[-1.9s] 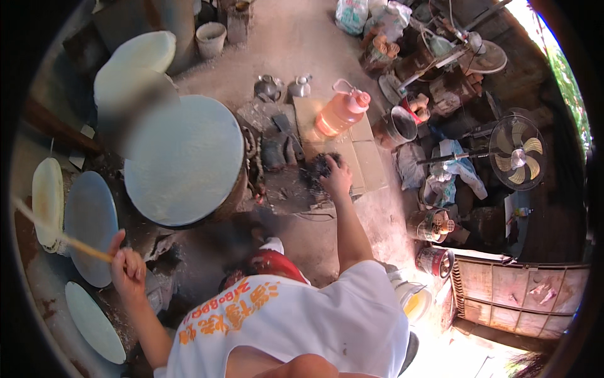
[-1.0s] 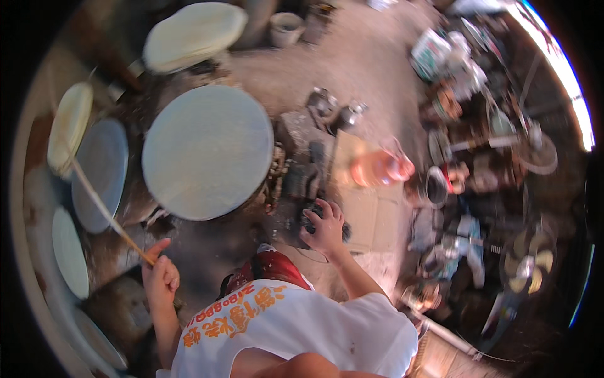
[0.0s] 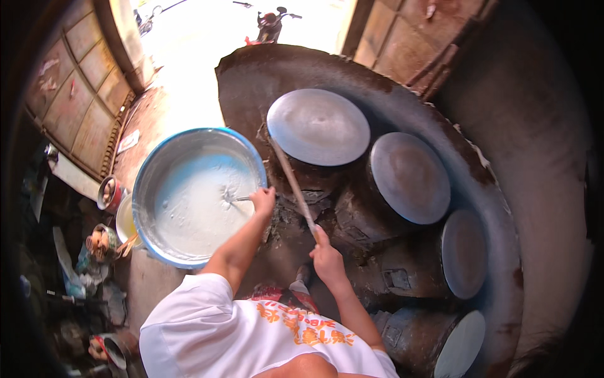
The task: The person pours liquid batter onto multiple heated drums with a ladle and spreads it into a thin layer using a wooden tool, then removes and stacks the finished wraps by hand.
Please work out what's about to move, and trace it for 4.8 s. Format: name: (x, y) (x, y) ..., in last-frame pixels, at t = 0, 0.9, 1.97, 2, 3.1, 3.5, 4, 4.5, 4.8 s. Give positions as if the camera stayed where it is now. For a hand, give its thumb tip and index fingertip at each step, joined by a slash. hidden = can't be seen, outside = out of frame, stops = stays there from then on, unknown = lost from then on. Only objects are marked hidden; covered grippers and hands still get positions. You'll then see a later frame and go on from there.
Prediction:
long flat wooden spreader: (293, 184) (257, 186) (234, 151) (231, 160) (293, 190) (489, 292) (455, 309) (481, 292) (483, 282)
metal ladle: (242, 198) (215, 178) (118, 103) (131, 121) (232, 132) (526, 301) (509, 295) (510, 265) (500, 252)
left hand: (273, 189)/(268, 191) (231, 203)/(227, 197) (156, 123)/(150, 146) (167, 139)/(161, 160) (237, 160)/(224, 171) (517, 283)/(507, 286) (490, 276)/(488, 279) (496, 250)/(494, 255) (478, 252)/(484, 241)
right hand: (318, 246)/(318, 229) (280, 213)/(275, 199) (251, 196)/(242, 176) (252, 206)/(245, 190) (301, 247)/(297, 226) (441, 312)/(457, 312) (435, 316)/(442, 314) (456, 310)/(464, 305) (459, 305)/(468, 300)

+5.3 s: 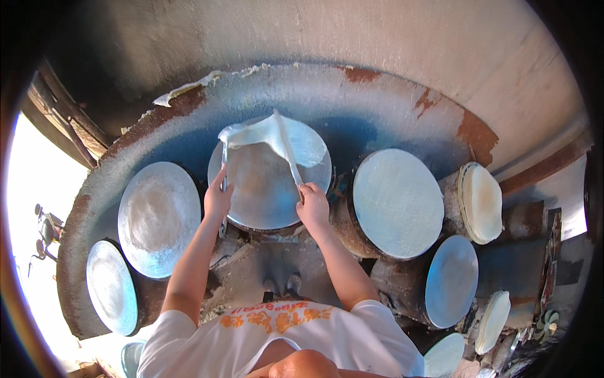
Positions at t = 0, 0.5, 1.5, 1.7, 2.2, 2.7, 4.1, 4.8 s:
long flat wooden spreader: (290, 155) (271, 148) (265, 170) (261, 139) (265, 174) (299, 164) (302, 203) (310, 187)
metal ladle: (225, 170) (214, 183) (289, 105) (229, 138) (199, 231) (253, 233) (186, 223) (265, 182)
left hand: (228, 183)/(220, 163) (209, 210)/(213, 192) (324, 221)/(355, 228) (246, 201)/(243, 165) (217, 248)/(198, 237) (270, 255)/(252, 239) (192, 258)/(188, 227) (261, 206)/(262, 182)
right hand: (302, 202)/(300, 187) (301, 184)/(295, 174) (311, 176)/(300, 174) (306, 147)/(296, 141) (318, 168)/(304, 164) (345, 185)/(335, 178) (314, 244)/(315, 233) (326, 217)/(324, 206)

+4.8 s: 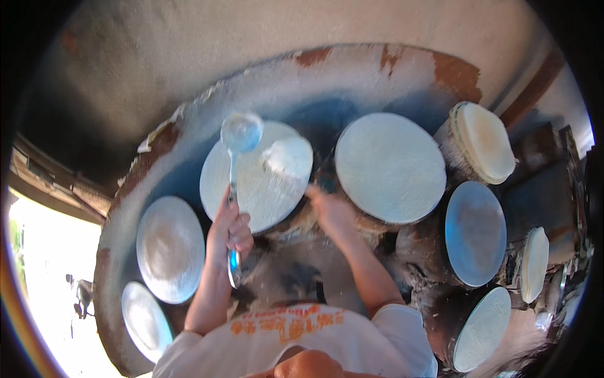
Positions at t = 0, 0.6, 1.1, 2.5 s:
long flat wooden spreader: (293, 178) (290, 174) (285, 184) (232, 205)
metal ladle: (233, 184) (238, 167) (250, 198) (120, 248)
left hand: (234, 207)/(233, 185) (237, 164)/(237, 170) (245, 198)/(238, 212) (119, 252)/(121, 268)
right hand: (317, 202)/(314, 192) (324, 196)/(322, 188) (299, 206)/(300, 192) (263, 237)/(263, 224)

